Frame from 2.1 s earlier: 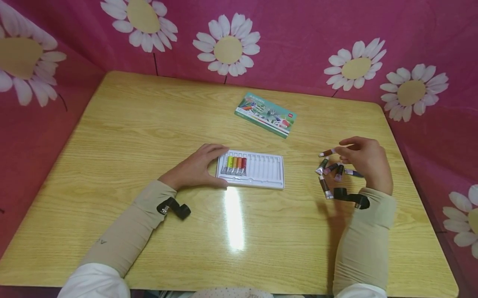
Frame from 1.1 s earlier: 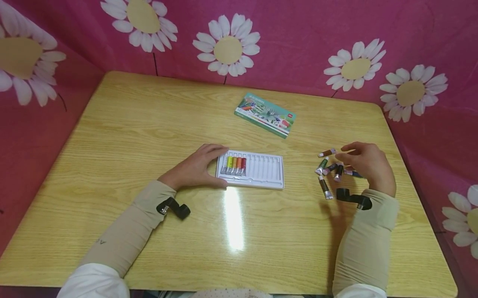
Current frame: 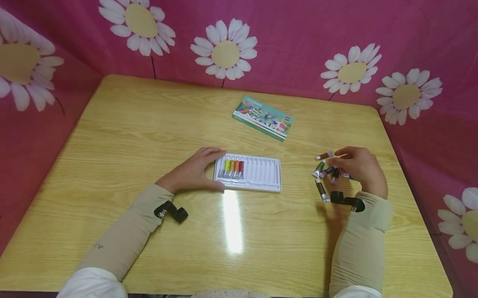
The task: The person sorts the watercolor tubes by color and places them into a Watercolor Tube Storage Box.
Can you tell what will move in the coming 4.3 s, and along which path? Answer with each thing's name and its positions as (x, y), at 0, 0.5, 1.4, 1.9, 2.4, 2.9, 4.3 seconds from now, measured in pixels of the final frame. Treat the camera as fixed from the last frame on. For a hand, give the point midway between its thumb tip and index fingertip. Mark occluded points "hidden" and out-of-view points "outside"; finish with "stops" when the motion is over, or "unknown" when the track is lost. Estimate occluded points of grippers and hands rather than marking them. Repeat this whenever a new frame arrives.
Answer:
right hand: (330, 157) (330, 158) (332, 157) (334, 157) (333, 158) (331, 159) (351, 159)

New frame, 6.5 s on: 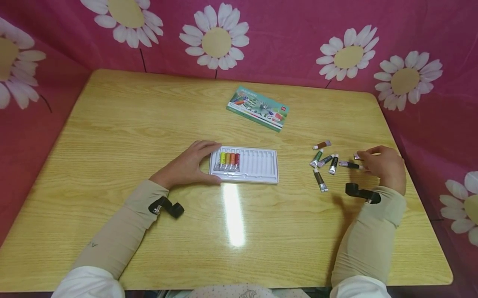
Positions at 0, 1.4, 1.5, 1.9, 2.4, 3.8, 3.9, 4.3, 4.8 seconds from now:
purple paint tube: (361, 156) (372, 153) (370, 153) (358, 150) (347, 143) (294, 145) (289, 146) (272, 150) (257, 153)
right hand: (358, 154) (360, 153) (358, 152) (352, 148) (339, 141) (290, 142) (285, 143) (270, 146) (255, 150)

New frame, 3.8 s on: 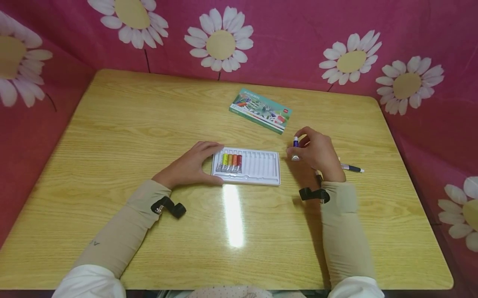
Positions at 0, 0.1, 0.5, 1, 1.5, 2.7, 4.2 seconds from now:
purple paint tube: (296, 147) (291, 148) (274, 151) (259, 155) (251, 158) (244, 161) (243, 162)
right hand: (292, 144) (288, 145) (272, 148) (258, 152) (249, 154) (244, 157) (244, 162)

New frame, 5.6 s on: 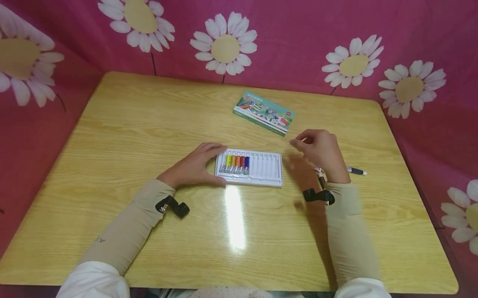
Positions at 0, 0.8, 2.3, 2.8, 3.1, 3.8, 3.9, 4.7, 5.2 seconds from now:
dark blue paint tube: (356, 171) (356, 171) (352, 169) (351, 171) (354, 168) (350, 160) (349, 159) (331, 152) (310, 152)
right hand: (293, 143) (322, 145) (349, 168) (348, 173) (351, 169) (346, 155) (345, 154) (327, 149) (307, 148)

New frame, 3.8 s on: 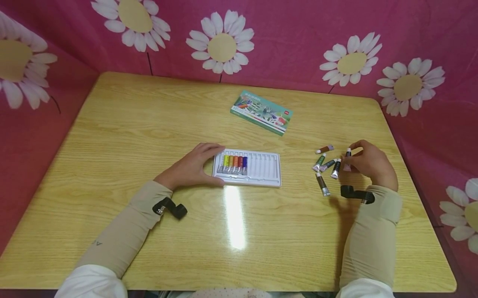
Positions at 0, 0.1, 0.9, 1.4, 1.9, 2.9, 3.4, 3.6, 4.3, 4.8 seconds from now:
dark blue paint tube: (348, 159) (347, 158) (330, 152) (308, 151) (292, 155) (261, 159) (252, 162) stops
right hand: (345, 154) (343, 153) (326, 149) (305, 148) (289, 153) (261, 154) (253, 157) (251, 157) stops

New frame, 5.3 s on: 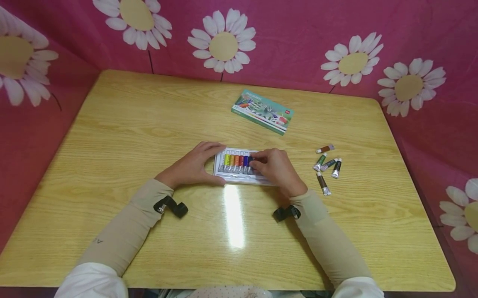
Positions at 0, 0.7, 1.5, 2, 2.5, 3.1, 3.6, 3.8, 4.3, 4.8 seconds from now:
green paint tube: (320, 161) (320, 161) (320, 161) (320, 161) (320, 161) (320, 161) (315, 159) (313, 158) (308, 157) (309, 158)
right hand: (252, 160) (256, 158) (274, 148) (288, 145) (311, 139) (325, 148) (320, 158) (316, 157) (307, 157) (305, 156)

